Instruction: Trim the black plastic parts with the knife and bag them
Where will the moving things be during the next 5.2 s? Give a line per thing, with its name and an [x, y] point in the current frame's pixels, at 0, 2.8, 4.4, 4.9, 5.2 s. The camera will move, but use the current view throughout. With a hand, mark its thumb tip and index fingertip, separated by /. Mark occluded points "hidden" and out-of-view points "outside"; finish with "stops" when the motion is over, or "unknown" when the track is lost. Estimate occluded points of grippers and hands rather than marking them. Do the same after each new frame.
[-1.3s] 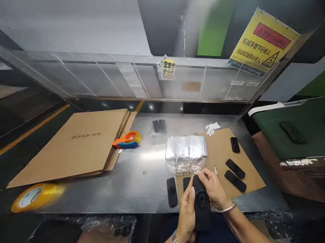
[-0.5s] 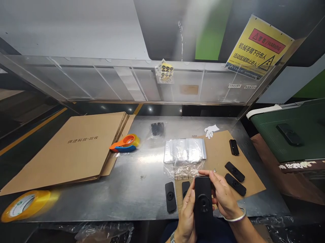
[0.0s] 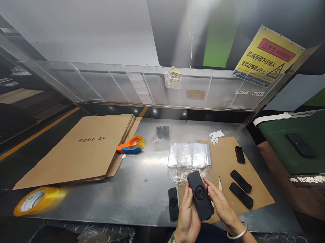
black plastic part with round hole: [200, 195] outside hidden hidden hidden
black plastic part with round hole: [301, 145] [301, 145] [301, 145] [292, 142] [263, 151]
right hand: [209, 186]/[203, 178] outside [267, 185]/[264, 179] [299, 137]/[297, 137] [259, 148]/[271, 142]

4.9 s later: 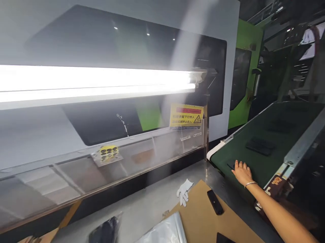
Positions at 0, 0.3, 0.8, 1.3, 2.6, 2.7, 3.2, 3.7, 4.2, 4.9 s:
black plastic part with round hole: [234, 165] [222, 188] outside outside outside outside outside outside outside outside
right hand: [233, 160]/[233, 160] [216, 189]/[222, 174] outside/[193, 238] outside outside outside outside outside outside outside

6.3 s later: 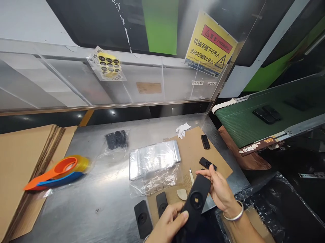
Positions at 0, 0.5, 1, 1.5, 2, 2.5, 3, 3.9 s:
black plastic part with round hole: [196, 201] [197, 196] [195, 195] [191, 192] [191, 197] [192, 198] [192, 195] [193, 194]
left hand: [190, 213]/[188, 223] [194, 211]/[197, 210] [194, 216]/[200, 213] [188, 208]/[190, 210] [187, 211]/[187, 218] [189, 210]/[187, 218] [189, 209]/[189, 215] [189, 209]/[193, 216]
right hand: [209, 165]/[197, 173] [210, 166]/[199, 160] [202, 166]/[195, 161] [195, 177]/[192, 160] [190, 183]/[191, 173] [192, 183]/[193, 174] [195, 175]/[194, 173] [209, 163]/[196, 164]

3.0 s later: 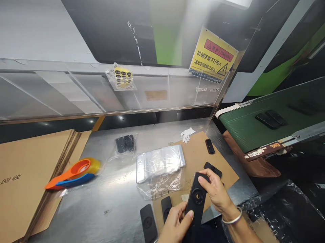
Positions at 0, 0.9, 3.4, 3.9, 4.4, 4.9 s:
black plastic part with round hole: [197, 198] hidden [279, 199] [264, 212] hidden [242, 233]
left hand: [194, 211]/[194, 218] [194, 211]/[198, 219] [225, 188]/[228, 191] unknown
right hand: [200, 178]/[198, 177] [213, 166]/[200, 167] [207, 170]/[201, 173] [210, 168]/[202, 174] [216, 175]/[208, 167] [220, 179]/[214, 172]

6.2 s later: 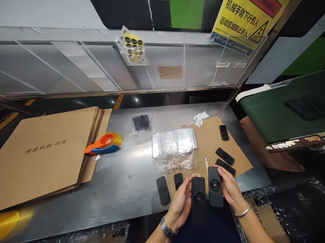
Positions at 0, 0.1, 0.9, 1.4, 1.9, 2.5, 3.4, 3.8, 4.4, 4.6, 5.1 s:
black plastic part with round hole: [199, 201] [199, 200] [198, 179] [197, 175] stops
black plastic part with round hole: [215, 186] [215, 184] [211, 177] [209, 174] [205, 173] stops
black plastic part with round hole: [226, 167] [226, 167] [226, 167] [226, 167] [222, 166] [209, 190] [209, 207] [209, 208] [209, 210] stops
left hand: [191, 178]/[198, 177] [196, 185]/[199, 179] [199, 177]/[196, 169] [198, 176]/[194, 168] [207, 175]/[204, 168] [211, 199]/[215, 186] [211, 223]/[214, 202] [213, 223]/[212, 199] [211, 226]/[214, 203] stops

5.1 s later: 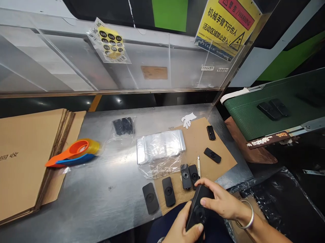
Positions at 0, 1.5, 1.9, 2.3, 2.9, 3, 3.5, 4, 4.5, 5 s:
black plastic part with round hole: [199, 212] [200, 212] [202, 212] [200, 208] [203, 208] [202, 210] [198, 205] [195, 210] [196, 212] [198, 211]
left hand: [201, 227]/[200, 203] [201, 226]/[203, 207] [204, 227]/[205, 203] [204, 219]/[203, 203] [195, 199]/[199, 189] [196, 201]/[196, 182] [190, 196]/[187, 180] [190, 192]/[189, 186] [192, 194]/[191, 188] [195, 194]/[192, 186]
right hand: [201, 201]/[196, 188] [203, 200]/[197, 182] [205, 176]/[197, 184] [200, 180]/[195, 182] [204, 173]/[195, 175] [203, 176]/[196, 175] [206, 205]/[197, 191] [201, 213]/[194, 193] [202, 217]/[195, 196] [204, 213]/[196, 193]

